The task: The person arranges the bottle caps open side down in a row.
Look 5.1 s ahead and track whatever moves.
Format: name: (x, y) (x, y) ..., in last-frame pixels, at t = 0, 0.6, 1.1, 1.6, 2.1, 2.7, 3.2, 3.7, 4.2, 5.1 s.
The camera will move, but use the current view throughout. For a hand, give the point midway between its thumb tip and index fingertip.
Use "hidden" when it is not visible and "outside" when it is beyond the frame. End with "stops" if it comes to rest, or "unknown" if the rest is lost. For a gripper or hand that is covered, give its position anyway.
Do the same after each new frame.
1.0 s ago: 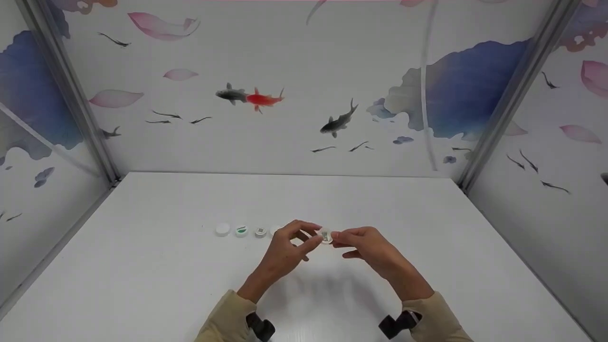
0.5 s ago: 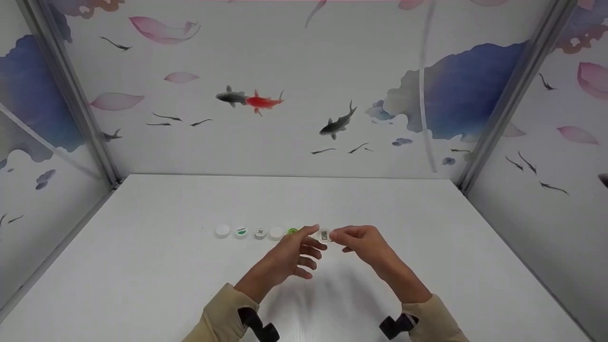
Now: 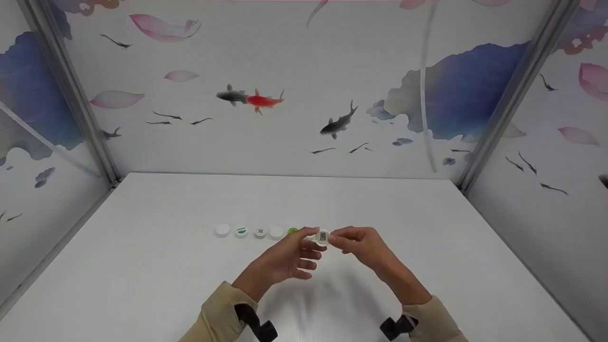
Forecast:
white bottle cap with dark square mark: (323, 237) (323, 236) (327, 230) (329, 222) (328, 232) (327, 233) (327, 234) (327, 234) (327, 234) hidden
white bottle cap with green logo: hidden hidden hidden hidden hidden hidden (399, 275) (399, 275) (399, 273) (362, 227)
left hand: (327, 240) (326, 240) (331, 234) (334, 224) (330, 236) (333, 230) (371, 245) (394, 267) (397, 274) (365, 230)
right hand: (332, 239) (335, 237) (334, 232) (334, 224) (335, 234) (348, 231) (394, 241) (406, 268) (406, 275) (369, 232)

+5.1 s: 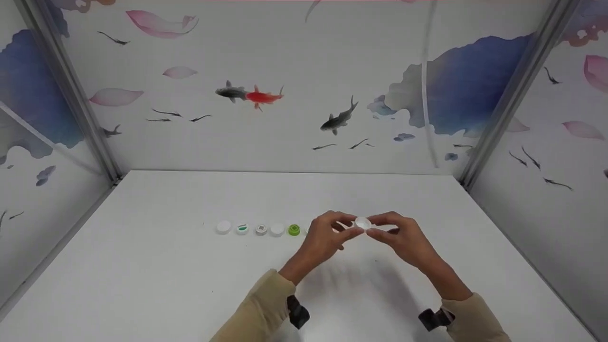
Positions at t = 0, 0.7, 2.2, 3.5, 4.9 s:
white bottle cap with green logo: (362, 223) (327, 224) (325, 228) (324, 230) (350, 222)
left hand: (365, 227) (331, 228) (324, 229) (327, 232) (354, 224)
right hand: (369, 228) (336, 228) (333, 230) (333, 232) (356, 224)

